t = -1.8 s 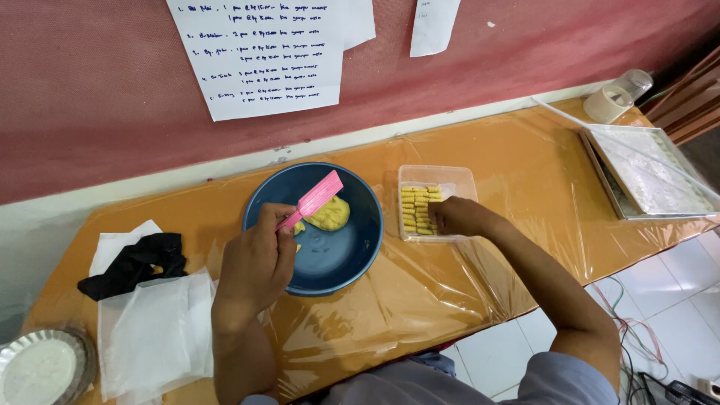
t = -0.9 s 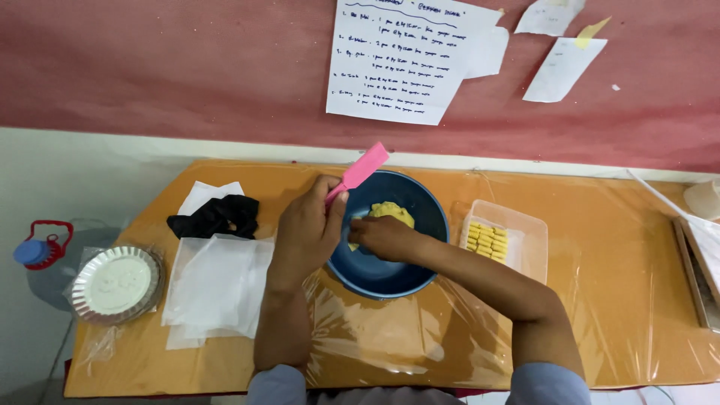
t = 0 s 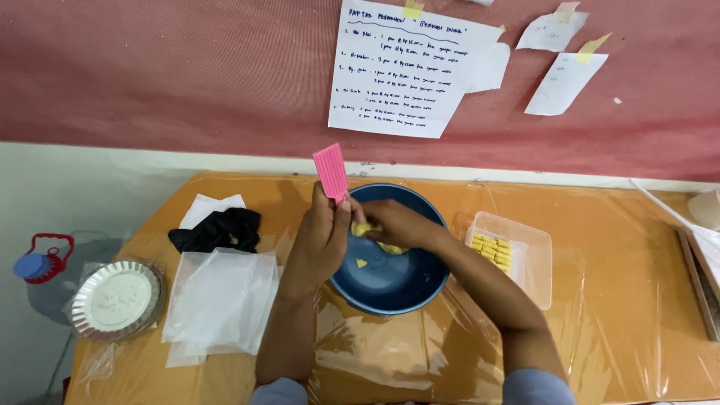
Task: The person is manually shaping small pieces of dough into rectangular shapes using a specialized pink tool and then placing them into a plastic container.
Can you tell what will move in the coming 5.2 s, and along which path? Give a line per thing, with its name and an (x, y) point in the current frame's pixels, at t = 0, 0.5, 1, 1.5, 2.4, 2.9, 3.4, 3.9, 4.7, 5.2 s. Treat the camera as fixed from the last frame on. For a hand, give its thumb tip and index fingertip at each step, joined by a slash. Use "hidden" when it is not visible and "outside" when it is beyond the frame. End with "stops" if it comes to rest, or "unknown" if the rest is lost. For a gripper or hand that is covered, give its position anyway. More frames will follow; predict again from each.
pink ridged plastic tool: (332, 174) (354, 232) (353, 240) (343, 239) (331, 225) (316, 221) (310, 206) (375, 214) (380, 202) (387, 203)
small yellow dough piece: (361, 228) (395, 214) (391, 216) (395, 223) (391, 217) (390, 213) (438, 198) (432, 197) (423, 201) (395, 207)
ragged yellow dough piece: hidden hidden hidden hidden hidden hidden (357, 207) (375, 261) stops
left hand: (343, 197)/(350, 200) (404, 232)/(389, 221) (394, 222)/(353, 241) (387, 231)/(343, 243) (384, 221)/(341, 234) (376, 211)/(337, 232) (355, 213)/(351, 204) (371, 229)/(368, 211) (374, 223)/(373, 215) (384, 220)/(382, 225)
right hand: (365, 237)/(354, 222) (392, 226)/(396, 203) (394, 223)/(392, 205) (395, 229)/(397, 216) (397, 220)/(398, 217) (402, 217)/(404, 214) (433, 203)/(440, 194) (432, 210)/(440, 195) (416, 210)/(422, 195) (388, 209)/(398, 199)

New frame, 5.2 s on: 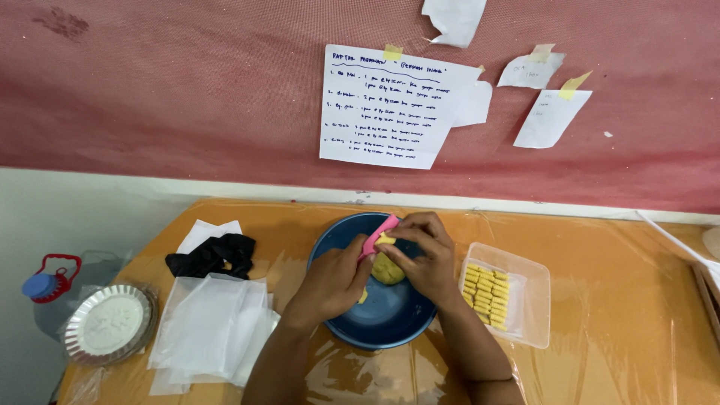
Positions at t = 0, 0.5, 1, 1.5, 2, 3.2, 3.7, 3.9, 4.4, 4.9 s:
pink ridged plastic tool: (378, 235) (388, 245) (384, 253) (379, 261) (384, 256) (388, 256) (385, 255) (389, 254) (394, 258) (388, 256)
small yellow dough piece: (385, 240) (392, 249) (385, 258) (384, 268) (386, 260) (393, 255) (389, 257) (394, 252) (397, 259) (391, 255)
left hand: (373, 253)/(373, 257) (384, 254)/(373, 274) (370, 254)/(360, 285) (373, 259)/(361, 292) (374, 256)/(366, 289) (378, 251)/(370, 287) (377, 251)/(369, 287) (376, 258)/(377, 279) (374, 268)/(385, 279) (372, 263)/(384, 273)
right hand: (378, 241)/(388, 231) (391, 245)/(390, 256) (393, 276)/(399, 227) (382, 274)/(381, 260) (387, 256)/(389, 270) (424, 250)/(391, 273) (402, 239)/(394, 265) (400, 243)/(398, 275) (399, 241)/(404, 275) (401, 236)/(395, 265)

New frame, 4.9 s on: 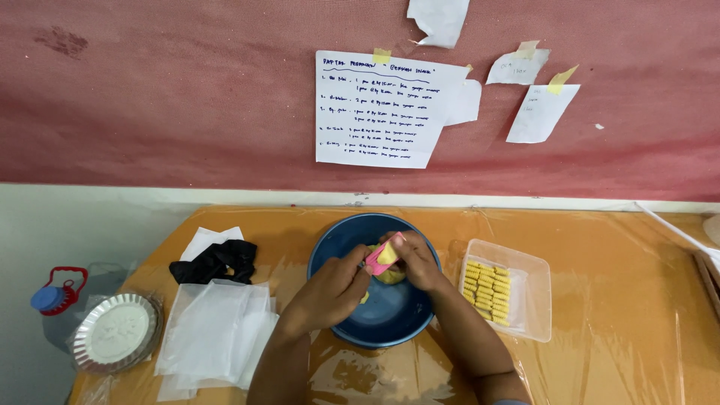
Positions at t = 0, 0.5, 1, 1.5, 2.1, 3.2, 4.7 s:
pink ridged plastic tool: (384, 255) (385, 257) (388, 255) (371, 226) (381, 247) (375, 246) (365, 247)
small yellow dough piece: (387, 254) (386, 257) (393, 250) (371, 221) (372, 245) (366, 247) (356, 246)
left hand: (367, 263)/(380, 272) (368, 262)/(375, 273) (371, 272)/(374, 279) (364, 251)/(368, 250) (369, 253)/(367, 232) (360, 233)/(359, 228) (367, 244)/(364, 262)
right hand: (396, 235)/(392, 265) (388, 239)/(398, 264) (426, 253)/(385, 265) (366, 266)/(364, 252) (406, 262)/(400, 265) (402, 260)/(388, 263) (396, 258)/(383, 260)

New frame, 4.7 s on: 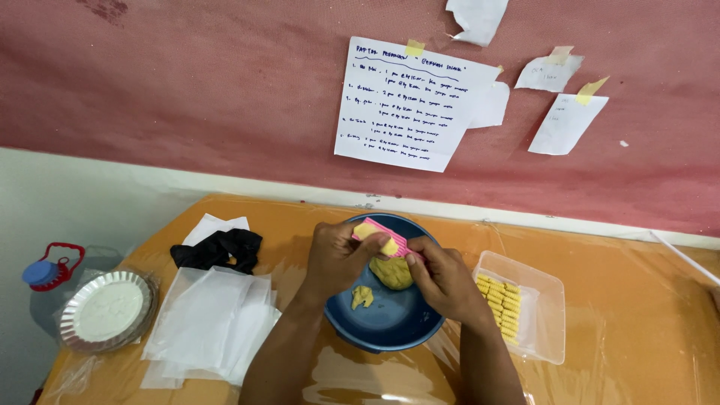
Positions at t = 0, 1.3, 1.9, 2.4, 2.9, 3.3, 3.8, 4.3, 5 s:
pink ridged plastic tool: (384, 239) (385, 236) (387, 235) (382, 234) (385, 232) (381, 233) (378, 233) (374, 230) (376, 224)
small yellow dough piece: (375, 237) (376, 236) (379, 235) (377, 234) (378, 231) (375, 231) (372, 232) (365, 227) (369, 223)

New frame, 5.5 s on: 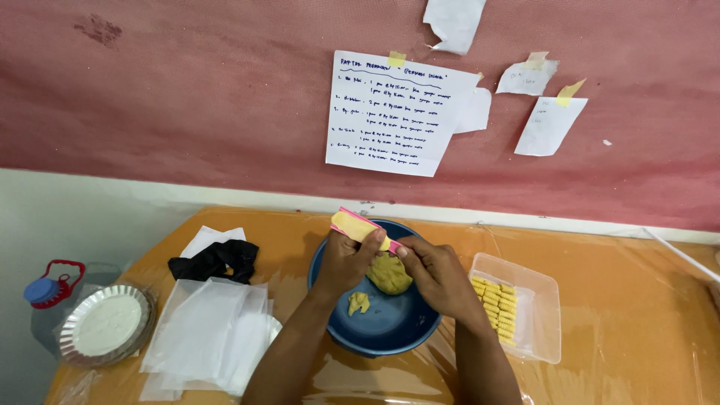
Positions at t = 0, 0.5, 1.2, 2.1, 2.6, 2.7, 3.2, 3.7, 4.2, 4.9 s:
pink ridged plastic tool: (363, 230) (375, 231) (379, 234) (390, 239) (370, 231) (361, 226) (374, 230) (378, 233) (353, 224) (365, 229)
small yellow dough piece: (357, 228) (372, 235) (375, 237) (381, 250) (360, 240) (350, 232) (364, 235) (365, 239) (342, 230) (354, 232)
tiny yellow dough scrap: hidden hidden hidden hidden (437, 230) (422, 243) (376, 327) stops
left hand: (383, 229)/(379, 253) (386, 240)/(383, 236) (393, 237)/(386, 233) (395, 240)/(393, 230) (373, 240)/(363, 245) (367, 227)/(362, 237) (380, 232)/(377, 240) (384, 231)/(384, 247) (359, 225)/(355, 232) (372, 227)/(368, 230)
right hand: (404, 246)/(384, 252) (417, 235)/(401, 236) (420, 232)/(406, 232) (400, 241)/(405, 234) (432, 229)/(441, 225) (423, 247)/(429, 242) (388, 251)/(393, 238) (386, 243)/(391, 242) (388, 249)/(391, 248) (398, 270)/(396, 265)

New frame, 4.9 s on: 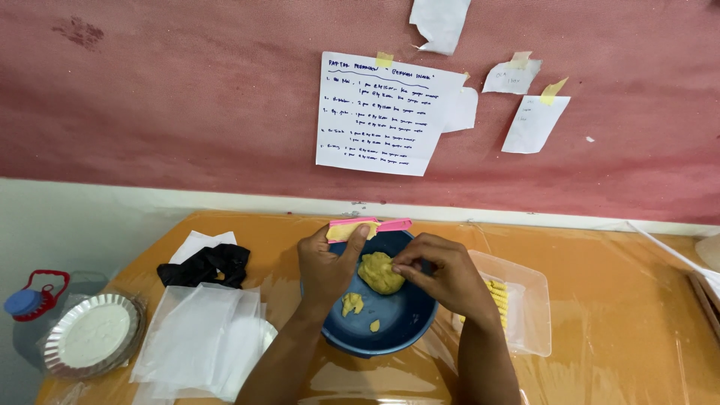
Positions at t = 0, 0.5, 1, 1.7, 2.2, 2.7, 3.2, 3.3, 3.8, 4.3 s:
pink ridged plastic tool: (360, 228) (379, 239) (366, 233) (358, 221) (344, 227) (350, 226) (352, 224) (352, 225) (354, 227) (363, 234)
small yellow dough piece: (350, 232) (372, 244) (356, 234) (352, 219) (339, 225) (345, 225) (345, 225) (345, 224) (349, 226) (358, 234)
left hand: (367, 226)/(363, 229) (387, 243)/(378, 253) (372, 234)/(365, 239) (366, 229)/(364, 235) (372, 227)/(377, 233) (377, 232)/(384, 234) (368, 226)/(366, 214) (366, 224)/(366, 214) (365, 222)/(366, 213) (380, 233)/(382, 236)
right hand: (394, 268)/(391, 263) (396, 242)/(398, 235) (423, 236)/(419, 234) (395, 238)/(389, 257) (385, 244)/(377, 264) (388, 241)/(384, 264) (388, 238)/(383, 260) (387, 239)/(382, 261) (388, 240)/(380, 259) (383, 241)/(390, 269)

